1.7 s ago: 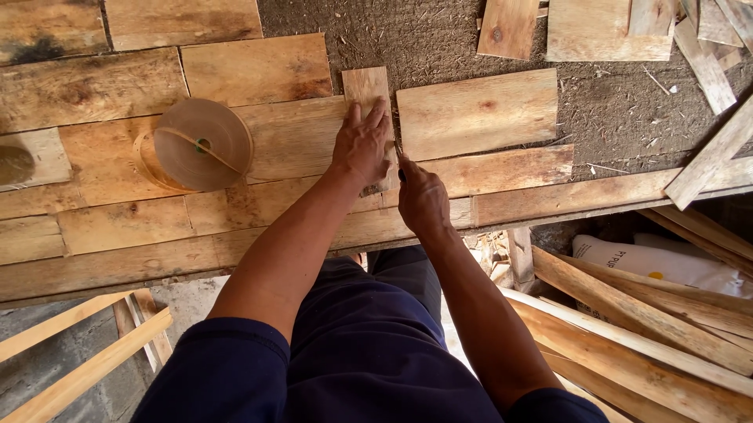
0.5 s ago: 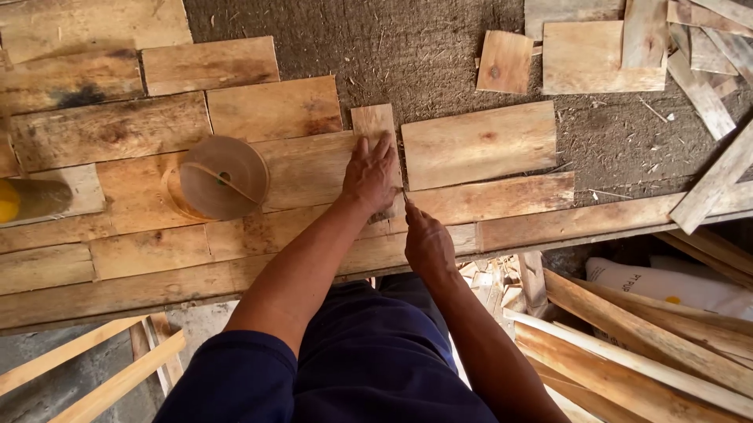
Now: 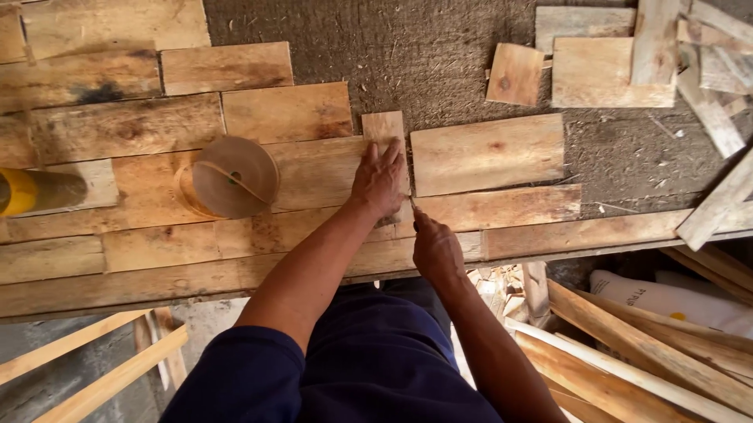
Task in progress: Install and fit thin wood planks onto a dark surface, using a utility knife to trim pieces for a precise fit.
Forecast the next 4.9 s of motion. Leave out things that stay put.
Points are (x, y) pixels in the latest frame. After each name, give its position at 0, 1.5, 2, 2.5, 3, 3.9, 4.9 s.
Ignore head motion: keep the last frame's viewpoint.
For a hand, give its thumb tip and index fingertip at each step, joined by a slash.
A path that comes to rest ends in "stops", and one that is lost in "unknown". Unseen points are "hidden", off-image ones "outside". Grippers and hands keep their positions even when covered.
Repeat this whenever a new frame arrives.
red utility knife: (415, 214) (447, 164) (438, 164) (445, 157) (408, 162) (407, 165) (418, 179)
narrow pale wood plank: (386, 166) (380, 165) (379, 158) (367, 141) stops
wide wood plank with a central knot: (488, 155) (513, 152) stops
left hand: (403, 200)/(401, 148) (392, 228)/(403, 182) (394, 215)/(385, 168) (394, 209)/(382, 168) (384, 191)/(398, 168) (385, 187)/(398, 162) (385, 195)/(398, 160)
right hand: (420, 231)/(414, 211) (423, 189)/(431, 178) (413, 185)/(424, 174) (437, 175)/(432, 165) (418, 179)/(414, 156) (414, 177)/(410, 154) (418, 186)/(411, 172)

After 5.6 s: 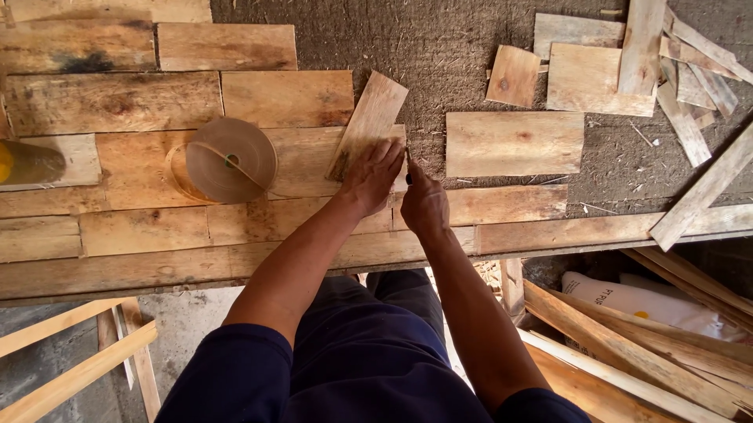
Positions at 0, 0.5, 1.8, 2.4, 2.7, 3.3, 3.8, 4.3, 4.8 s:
red utility knife: (409, 170) (408, 184) (408, 165) (472, 182) (508, 201) (567, 185) (591, 157) (582, 155) (567, 157)
wide wood plank with a central knot: (514, 143) (514, 143) (514, 143) (514, 143) (514, 143) (514, 143) (510, 158) (506, 163) (488, 170)
left hand: (386, 178)/(401, 146) (382, 179)/(400, 152) (385, 184)/(399, 150) (391, 191)/(405, 148) (404, 180)/(410, 152) (415, 173)/(417, 175) (366, 170)/(366, 167) (420, 174)/(419, 169) (403, 181)/(399, 180)
right hand: (417, 184)/(409, 166) (412, 200)/(406, 170) (418, 175)/(408, 160) (463, 208)/(457, 186) (495, 218)/(489, 201) (551, 195)/(546, 178) (552, 173)/(573, 153) (554, 165)/(560, 159) (538, 165)/(540, 162)

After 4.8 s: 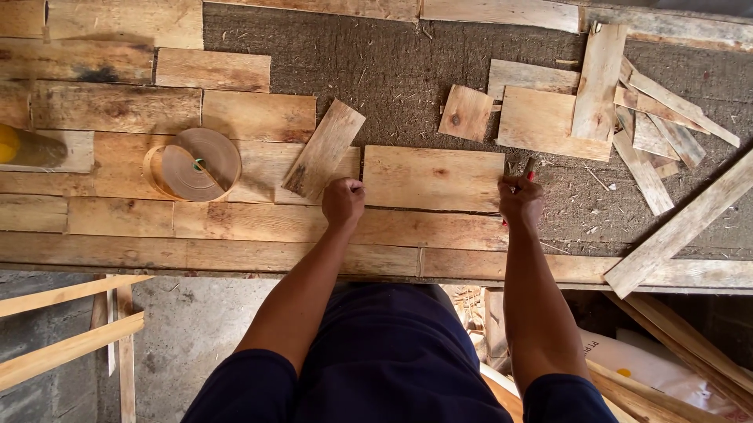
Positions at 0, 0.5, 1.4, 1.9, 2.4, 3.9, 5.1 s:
left hand: (363, 186)/(360, 185) (365, 188)/(361, 189) (363, 189)/(358, 190) (365, 191)/(350, 190) (367, 194)/(349, 193) (361, 191)/(348, 187) (359, 180)/(359, 160)
right hand: (500, 183)/(503, 181) (500, 182)/(504, 180) (503, 188)/(503, 185) (501, 188)/(503, 185) (501, 184)/(505, 183) (502, 194)/(499, 195) (495, 195)/(499, 196)

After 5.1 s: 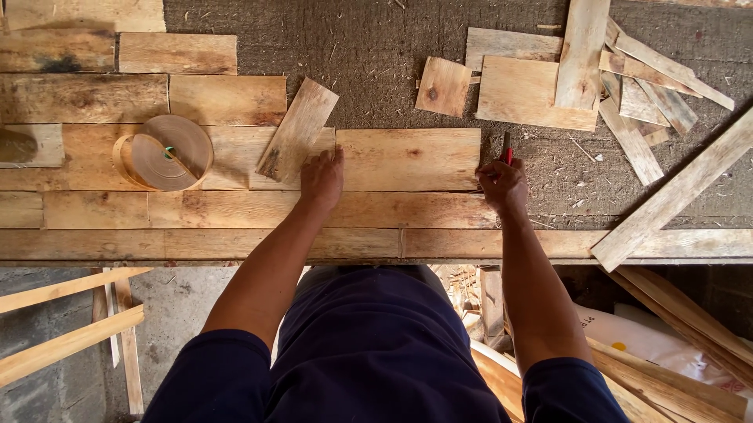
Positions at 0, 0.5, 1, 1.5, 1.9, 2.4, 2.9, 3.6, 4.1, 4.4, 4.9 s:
red utility knife: (507, 155) (516, 159) (510, 159) (588, 153) (535, 133) (459, 110) (450, 177) (429, 215) (551, 193) (589, 203) (495, 143)
narrow pale wood plank: (296, 130) (296, 130) (296, 130) (296, 130) (296, 130) (296, 128) (285, 134) (421, 179) (566, 169) (563, 155) (563, 155)
left hand: (336, 165)/(336, 144) (335, 166)/(335, 143) (335, 165)/(335, 141) (333, 171)/(337, 141) (342, 177)/(336, 145) (297, 171)/(265, 142) (292, 171)/(256, 136) (355, 212)/(338, 183) (302, 176)/(297, 152) (322, 184)/(323, 156) (330, 185)/(328, 152)
right hand: (478, 174)/(482, 175) (489, 184)/(492, 179) (509, 178)/(487, 169) (551, 168)/(556, 161) (503, 155)/(510, 144) (439, 145)/(444, 122) (434, 199)/(437, 186) (458, 189)/(451, 192) (590, 183)/(585, 180) (581, 182)/(589, 177) (470, 152)/(477, 151)

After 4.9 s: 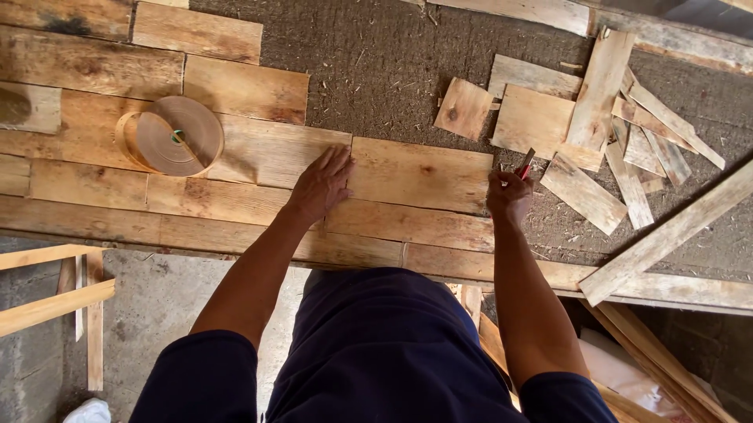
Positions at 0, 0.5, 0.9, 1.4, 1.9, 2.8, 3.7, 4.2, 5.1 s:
red utility knife: (522, 172) (522, 172) (562, 183) (562, 197) stops
wide wood plank with a central knot: (420, 176) (420, 174) (422, 173) (422, 173) (423, 173) (459, 158) (430, 172) (425, 171) (423, 169)
right hand: (491, 174)/(497, 174) (488, 172)/(494, 174) (534, 205)/(533, 183) (529, 172)/(521, 156) (418, 190)/(416, 137) (456, 192)/(458, 187) (426, 198)/(424, 198) (453, 199)/(450, 201) (489, 193)/(489, 192)

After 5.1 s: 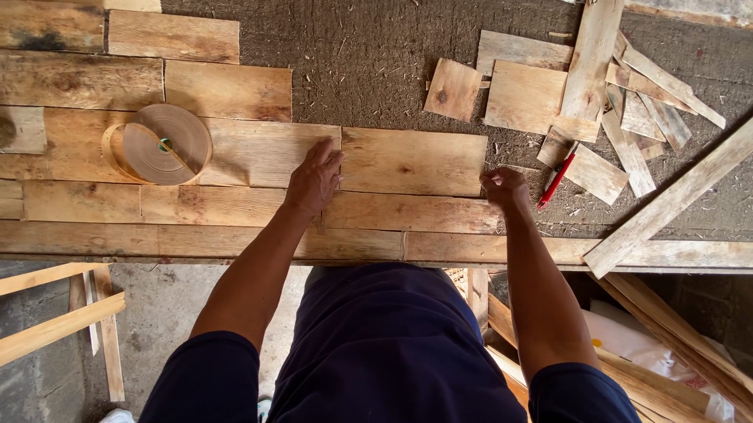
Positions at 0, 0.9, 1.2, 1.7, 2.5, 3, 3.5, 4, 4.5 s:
right hand: (482, 181)/(483, 180) (480, 179)/(482, 178) (480, 179)/(482, 178) (478, 180)/(480, 180) (476, 178)/(478, 178) (474, 176)/(477, 177) (478, 179)/(479, 175) (442, 198)/(447, 190) (440, 195)/(446, 191)

